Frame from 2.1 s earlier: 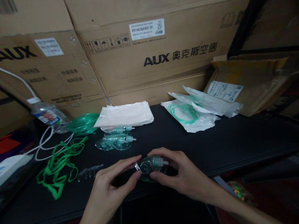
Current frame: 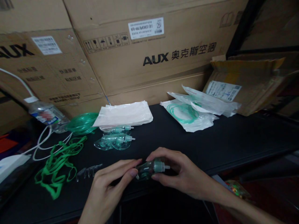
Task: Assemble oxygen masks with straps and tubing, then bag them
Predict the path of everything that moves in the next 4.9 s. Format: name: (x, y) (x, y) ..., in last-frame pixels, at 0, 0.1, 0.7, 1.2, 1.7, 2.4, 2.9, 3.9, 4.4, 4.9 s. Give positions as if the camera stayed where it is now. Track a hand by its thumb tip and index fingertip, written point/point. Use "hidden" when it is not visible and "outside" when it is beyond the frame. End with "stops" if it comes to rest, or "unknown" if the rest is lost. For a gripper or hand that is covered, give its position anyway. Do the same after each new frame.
clear green oxygen mask: (149, 170) (149, 171) (133, 158) (127, 161) (130, 160) (129, 158) (127, 159) (127, 157) (127, 161) (128, 164)
metal nose clip: (137, 174) (136, 173) (123, 153) (120, 154) (120, 157) (119, 156) (122, 160) (123, 159) (124, 162) (125, 163)
left hand: (136, 168)/(143, 163) (135, 167)/(140, 160) (119, 153)/(121, 146) (116, 156)/(121, 148) (120, 158)/(122, 148) (116, 159)/(117, 154) (117, 160)/(119, 159) (122, 162)/(120, 163) (120, 162)/(120, 165) (123, 163)/(122, 168)
right hand: (153, 179)/(146, 165) (152, 180)/(146, 169) (130, 169)/(118, 167) (128, 172)/(110, 172) (127, 173)/(128, 154) (129, 163)/(127, 155) (127, 162)/(123, 158) (127, 165)/(119, 159) (126, 165)/(119, 160) (125, 165)/(117, 165)

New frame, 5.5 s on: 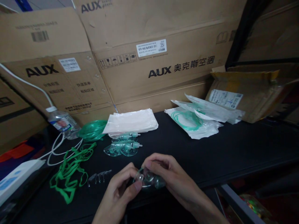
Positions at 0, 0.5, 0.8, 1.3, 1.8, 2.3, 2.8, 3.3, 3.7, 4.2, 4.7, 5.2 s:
clear green oxygen mask: (149, 179) (142, 168) (145, 174) (146, 174) (144, 177) (147, 175) (167, 157) (170, 155) (165, 160) (161, 167) (162, 161) (161, 158)
green elastic strap: hidden hidden hidden hidden (69, 155) (91, 158) (129, 164) (149, 163) (147, 165) (142, 171) (146, 169) (142, 168)
metal nose clip: (141, 177) (132, 166) (138, 171) (138, 172) (138, 176) (141, 172) (162, 149) (165, 147) (158, 152) (155, 160) (157, 154) (155, 151)
left hand: (142, 178)/(141, 192) (134, 167)/(137, 176) (139, 169)/(143, 181) (82, 162)/(81, 157) (69, 147)/(69, 148) unknown
right hand: (144, 161)/(142, 171) (142, 179)/(140, 158) (145, 178)/(142, 163) (145, 177)/(143, 166) (145, 179)/(142, 167) (146, 175)/(143, 167) (169, 153)/(162, 158) (172, 150)/(163, 153) (163, 155)/(161, 164) (161, 162)/(160, 169) (162, 159)/(159, 163) (158, 158)/(158, 160)

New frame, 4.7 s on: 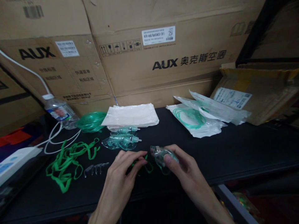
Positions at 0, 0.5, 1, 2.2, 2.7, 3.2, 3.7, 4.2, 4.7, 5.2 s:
clear green oxygen mask: (162, 158) (161, 155) (157, 158) (154, 159) (154, 156) (154, 161) (156, 158) (161, 154) (165, 150) (167, 153)
green elastic strap: (144, 164) (140, 163) (140, 164) (139, 163) (139, 162) (140, 164) (142, 164) (142, 161) (121, 176) (131, 169)
metal nose clip: (157, 150) (155, 147) (152, 150) (153, 151) (152, 151) (149, 151) (153, 152) (159, 146) hidden hidden
left hand: (143, 161)/(148, 155) (146, 164)/(148, 164) (145, 164)/(148, 166) (148, 167)/(148, 153) (148, 170)/(151, 160) (142, 168)/(147, 163) (146, 169)/(149, 160) (133, 172)/(137, 171) unknown
right hand: (162, 156)/(158, 159) (158, 154)/(158, 156) (151, 165)/(156, 160) (156, 166)/(151, 164) (157, 164)/(150, 165) (173, 159)/(165, 161) (157, 168)/(155, 149) (158, 161)/(157, 147) (163, 153)/(163, 144) (166, 163)/(165, 148)

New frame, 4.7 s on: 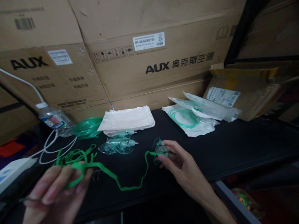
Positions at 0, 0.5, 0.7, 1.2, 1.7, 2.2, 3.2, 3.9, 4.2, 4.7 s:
clear green oxygen mask: (160, 151) (162, 155) (161, 167) (165, 165) (164, 168) (159, 173) (156, 170) (150, 168) (152, 167) (170, 153)
green elastic strap: (117, 180) (126, 173) (144, 162) (145, 164) (146, 168) (145, 177) (141, 171) (139, 169) (137, 168) (154, 164)
metal nose clip: hidden hidden hidden hidden hidden hidden hidden (147, 153) (152, 175) hidden
right hand: (158, 155)/(158, 145) (161, 165)/(159, 150) (162, 172)/(158, 157) (164, 169)/(161, 158) (163, 170)/(158, 161) (160, 173)/(151, 168) (156, 166)/(151, 168) (172, 156)/(170, 160) (165, 166)/(163, 152) (169, 154)/(167, 142)

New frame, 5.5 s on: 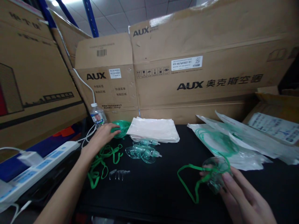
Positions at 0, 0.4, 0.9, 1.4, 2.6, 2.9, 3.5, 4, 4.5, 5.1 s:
clear green oxygen mask: (215, 173) (212, 175) (212, 175) (213, 175) (225, 172) (223, 170) (295, 169) (197, 179) (198, 195) (210, 173)
green elastic strap: (191, 177) (186, 178) (186, 178) (187, 178) (196, 179) (199, 182) (249, 166) (227, 174) (240, 195) (194, 167)
coiled green tubing: (121, 128) (121, 128) (117, 119) (123, 126) (187, 188) (181, 193) (178, 192) (172, 190) stops
left hand: (121, 131)/(121, 128) (125, 126)/(123, 127) (112, 117)/(110, 117) (126, 127)/(123, 126) (171, 163)/(170, 166) (163, 182)/(159, 167) (159, 206)/(174, 201) (161, 205)/(172, 203) (163, 193)/(167, 193) (173, 199)/(174, 186)
right hand: (221, 173)/(213, 160) (217, 174)/(210, 162) (217, 177)/(210, 162) (216, 175)/(209, 162) (220, 164)/(217, 165) (213, 163)/(220, 160) (263, 154)/(292, 153) (190, 176)/(183, 173) (193, 192)/(186, 181) (188, 176)/(193, 169)

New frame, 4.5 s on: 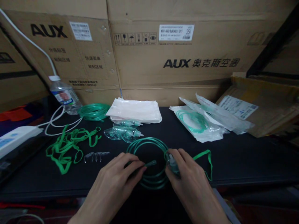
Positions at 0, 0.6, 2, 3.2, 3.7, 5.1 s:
clear green oxygen mask: (173, 164) (185, 145) (177, 153) (174, 168) (176, 173) (180, 177)
green elastic strap: (205, 159) (172, 142) (165, 162) (164, 182) (164, 187) (181, 153)
left hand: (142, 168)/(146, 167) (151, 171)/(153, 160) (150, 170)/(153, 168) (151, 168)/(155, 166) (155, 172)/(158, 170) (156, 177)/(160, 178)
right hand: (169, 163)/(164, 154) (165, 150)/(171, 144) (168, 163)/(165, 152) (166, 170)/(160, 169) (166, 184)/(161, 170) (168, 176)/(163, 176)

